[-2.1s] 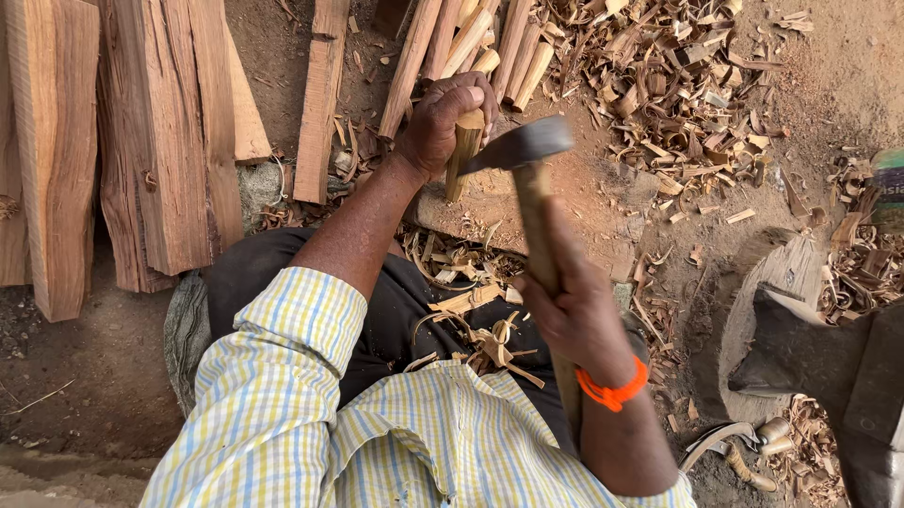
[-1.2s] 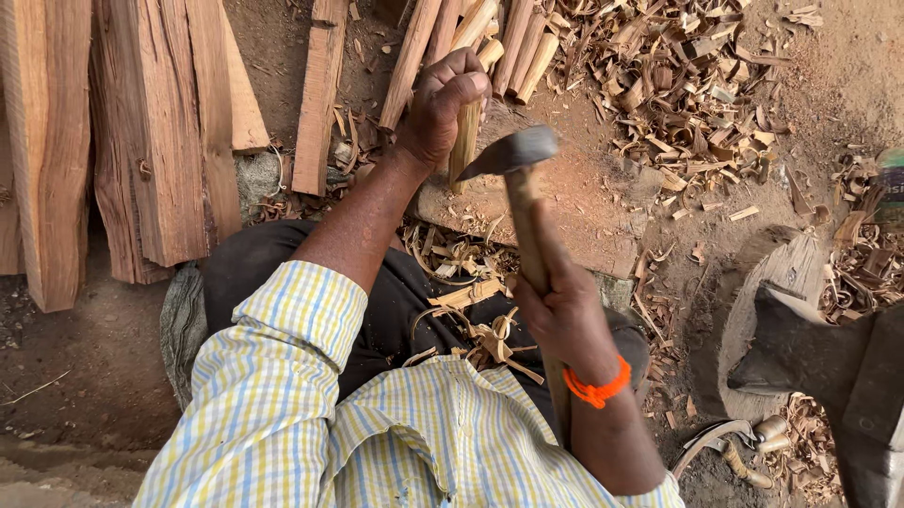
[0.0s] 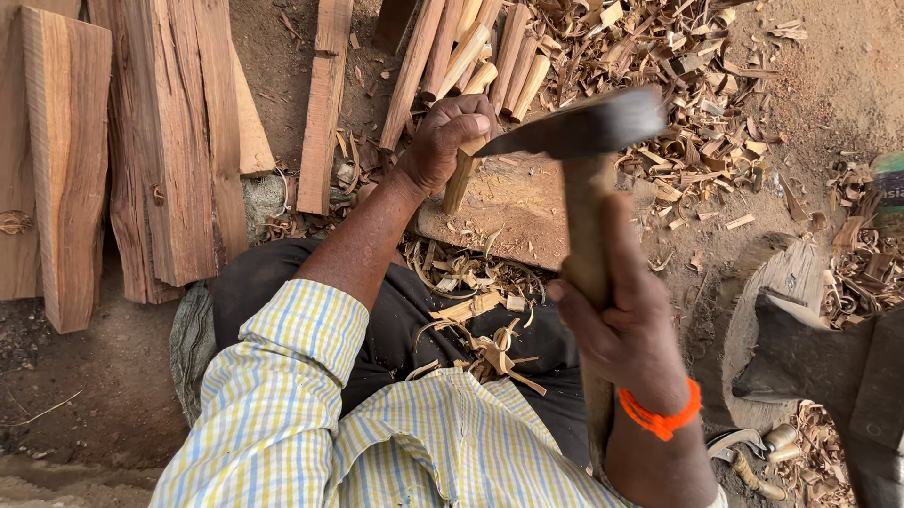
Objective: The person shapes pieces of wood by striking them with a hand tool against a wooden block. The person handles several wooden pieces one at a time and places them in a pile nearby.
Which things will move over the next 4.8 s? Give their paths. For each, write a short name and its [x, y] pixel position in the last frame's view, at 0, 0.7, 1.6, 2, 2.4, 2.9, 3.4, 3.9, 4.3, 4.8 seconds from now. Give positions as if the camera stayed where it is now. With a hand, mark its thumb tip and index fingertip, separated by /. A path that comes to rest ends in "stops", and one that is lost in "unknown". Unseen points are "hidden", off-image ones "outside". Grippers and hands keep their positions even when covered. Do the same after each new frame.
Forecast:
adze with metal head and wooden handle: [589, 240] [553, 241] [537, 243] [515, 259] [515, 259] [517, 256] [528, 255] [535, 252] [507, 256] [510, 257]
short yellowish wooden peg: [462, 172] [461, 168] [460, 160] [456, 163] [447, 165] [451, 161] [460, 161] [449, 152] stops
left hand: [481, 124]/[483, 137] [476, 113]/[481, 124] [470, 103]/[473, 116] [469, 103]/[474, 121] [464, 100]/[470, 122] [467, 104]/[463, 111] [495, 86]/[455, 99] [449, 66]/[467, 94] [464, 96]/[473, 114] [466, 108]/[475, 125]
right hand: [556, 282]/[607, 197] [535, 284]/[567, 204] [519, 283]/[546, 208] [503, 290]/[520, 216] [509, 293]/[528, 217] [512, 293]/[525, 219] [515, 293]/[535, 217] [524, 288]/[546, 213] [504, 284]/[523, 211] [506, 287]/[524, 215]

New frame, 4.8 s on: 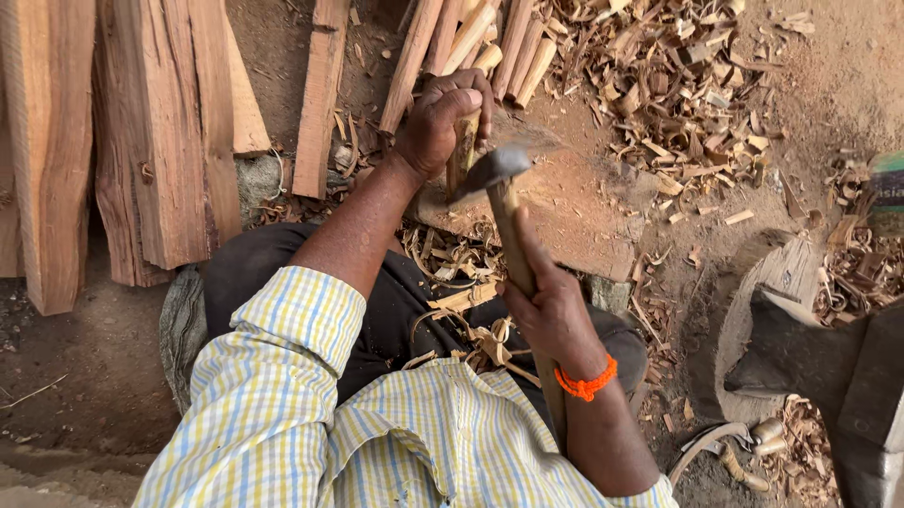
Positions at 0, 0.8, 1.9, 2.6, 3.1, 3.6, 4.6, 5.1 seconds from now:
adze with metal head and wooden handle: [514, 251] [556, 242] [537, 263] [539, 247] [549, 255] [549, 254] [570, 234] [571, 225]
short yellowish wooden peg: [462, 145] [456, 145] [464, 90] [368, 16] [398, 5] [490, 59] [466, 138] [468, 135]
left hand: [476, 96]/[484, 115] [466, 80]/[476, 106] [485, 173]/[503, 139] [378, 74]/[345, 60] [402, 34]/[364, 18] [509, 20]/[480, 3] [488, 85]/[483, 109] [487, 84]/[481, 109]
right hand: [508, 281]/[530, 208] [530, 277]/[568, 206] [514, 287]/[555, 219] [514, 281]/[558, 213] [522, 284]/[564, 216] [524, 282]/[566, 207] [544, 269]/[592, 185] [541, 260]/[595, 179]

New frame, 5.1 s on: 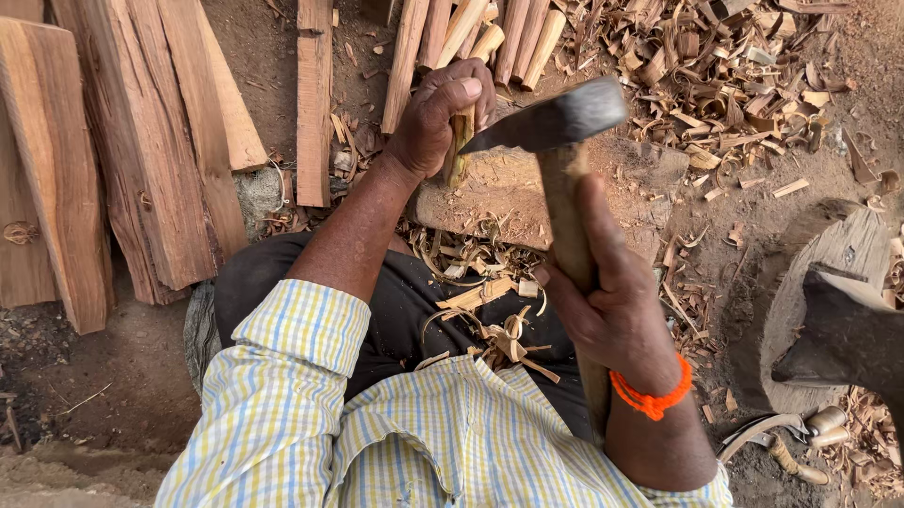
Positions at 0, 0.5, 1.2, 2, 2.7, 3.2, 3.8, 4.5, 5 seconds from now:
adze with metal head and wooden handle: [571, 233] [539, 233] [553, 231] [520, 244] [545, 238] [538, 252] [548, 236] [532, 241] [547, 231]
left hand: [472, 89]/[472, 113] [467, 84]/[471, 107] [461, 74]/[466, 108] [463, 62]/[473, 96] [480, 66]/[462, 95] [436, 50]/[461, 75] [445, 51]/[468, 82] [455, 51]/[471, 84] [462, 74]/[466, 109]
right hand: [544, 270]/[590, 183] [523, 270]/[548, 187] [534, 265]/[565, 180] [507, 276]/[520, 189] [533, 275]/[559, 193] [523, 284]/[544, 212] [534, 269]/[560, 189] [511, 267]/[541, 187] [530, 273]/[555, 187]

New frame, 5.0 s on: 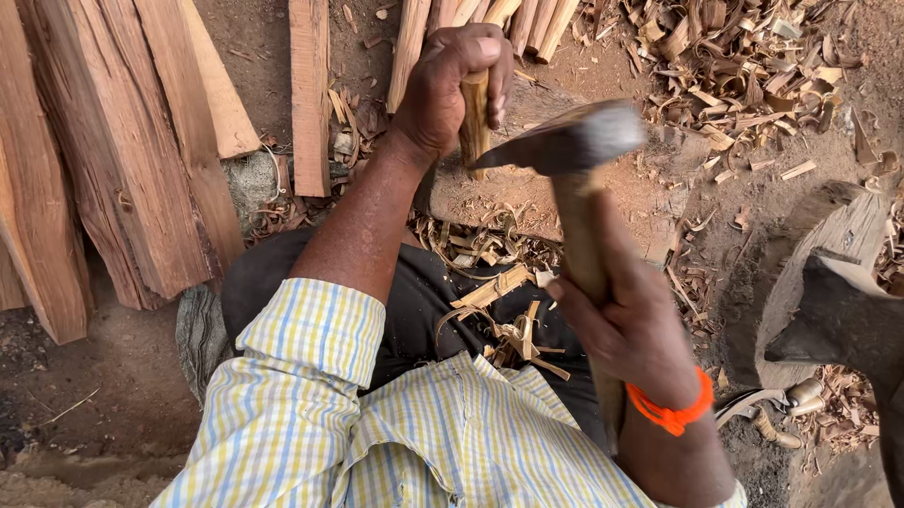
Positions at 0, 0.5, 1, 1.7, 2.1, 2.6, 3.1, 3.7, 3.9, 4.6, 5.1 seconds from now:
adze with metal head and wooden handle: [583, 243] [572, 235] [547, 238] [604, 234] [590, 221] [576, 229] [598, 230] [617, 236] [580, 220] [605, 238] [575, 234]
short yellowish wooden peg: [475, 124] [491, 114] [485, 118] [479, 120] [477, 124] [480, 125] [467, 122] [472, 122] [477, 121] stops
left hand: [491, 46]/[490, 89] [505, 54]/[509, 86] [503, 51]/[505, 82] [503, 59]/[500, 82] [502, 64]/[498, 89] [497, 64]/[491, 91] [486, 57]/[484, 92] [490, 48]/[486, 77] [494, 49]/[493, 78] [493, 32]/[493, 62] [492, 49]/[495, 75]
right hand: [558, 286]/[599, 195] [554, 272]/[591, 185] [528, 269]/[558, 182] [578, 263]/[638, 175] [566, 258]/[612, 165] [555, 262]/[597, 178] [577, 259]/[629, 165] [585, 268]/[660, 175] [559, 259]/[599, 165] [580, 270]/[647, 186] [560, 264]/[598, 181]

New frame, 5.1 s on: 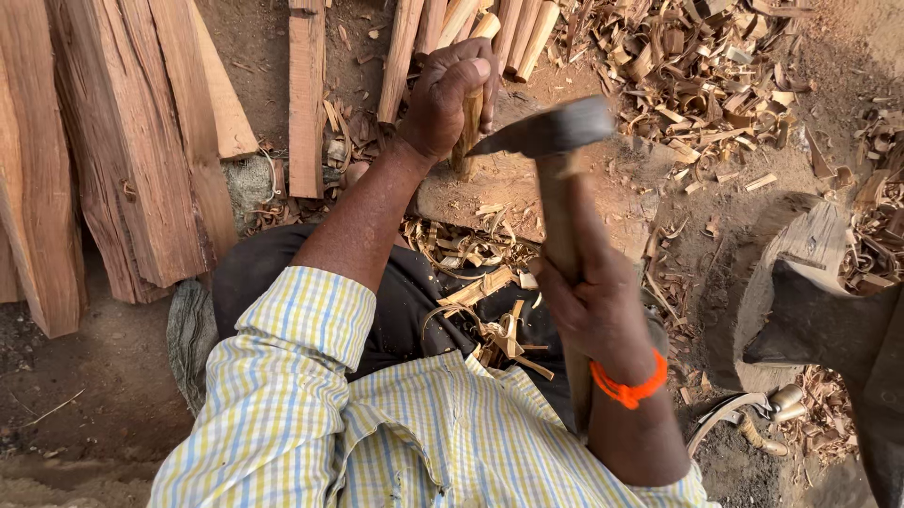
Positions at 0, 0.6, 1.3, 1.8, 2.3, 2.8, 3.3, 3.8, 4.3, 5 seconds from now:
adze with metal head and wooden handle: [559, 233] [539, 230] [575, 228] [571, 228] [558, 218] [534, 220] [531, 224] [533, 227] [543, 219] [530, 219]
short yellowish wooden peg: [469, 128] [479, 132] [478, 128] [488, 123] [513, 119] [515, 111] [517, 117] [505, 118] [503, 111] [496, 101]
left hand: [482, 67]/[484, 90] [495, 73]/[489, 103] [502, 70]/[488, 90] [508, 61]/[494, 93] [505, 72]/[497, 98] [513, 74]/[498, 99] [499, 67]/[487, 94] [489, 56]/[485, 84] [492, 52]/[482, 82] [500, 56]/[479, 82]
right hand: [546, 262]/[579, 183] [528, 258]/[559, 176] [559, 265]/[607, 188] [549, 254]/[597, 174] [540, 250]/[576, 165] [526, 249]/[543, 163] [523, 253]/[539, 165] [521, 254]/[542, 168] [532, 255]/[558, 178] [525, 247]/[544, 161]

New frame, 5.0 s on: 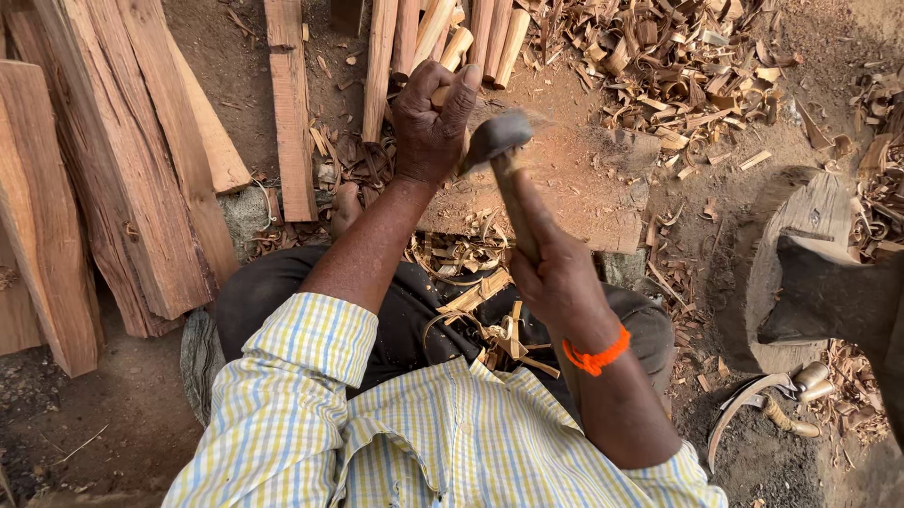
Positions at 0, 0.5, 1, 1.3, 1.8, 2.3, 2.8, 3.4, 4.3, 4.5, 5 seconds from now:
adze with metal head and wooden handle: [521, 226] [529, 228] [535, 233] [527, 235] [552, 232] [550, 239] [546, 239] [563, 185] [573, 277] [572, 265] [593, 267]
short yellowish wooden peg: [455, 130] [464, 138] [452, 144] [451, 146] [465, 144] [488, 170] [454, 30] stops
left hand: [472, 74]/[457, 100] [465, 79]/[459, 100] [450, 79]/[451, 104] [444, 81]/[450, 103] [433, 49]/[486, 94] [474, 141]/[467, 111] [347, 154]/[326, 102] [470, 312]/[475, 239] [430, 165]/[381, 102] [498, 240]/[496, 196] [546, 300]/[534, 253]
right hand: [521, 253]/[525, 169] [523, 252]/[535, 168] [525, 262]/[537, 179] [528, 274]/[530, 196] [543, 258]/[566, 184] [533, 264]/[564, 191] [534, 268]/[556, 193] [538, 234]/[600, 162] [557, 257]/[606, 207] [566, 273]/[593, 204] [589, 277]/[610, 207]

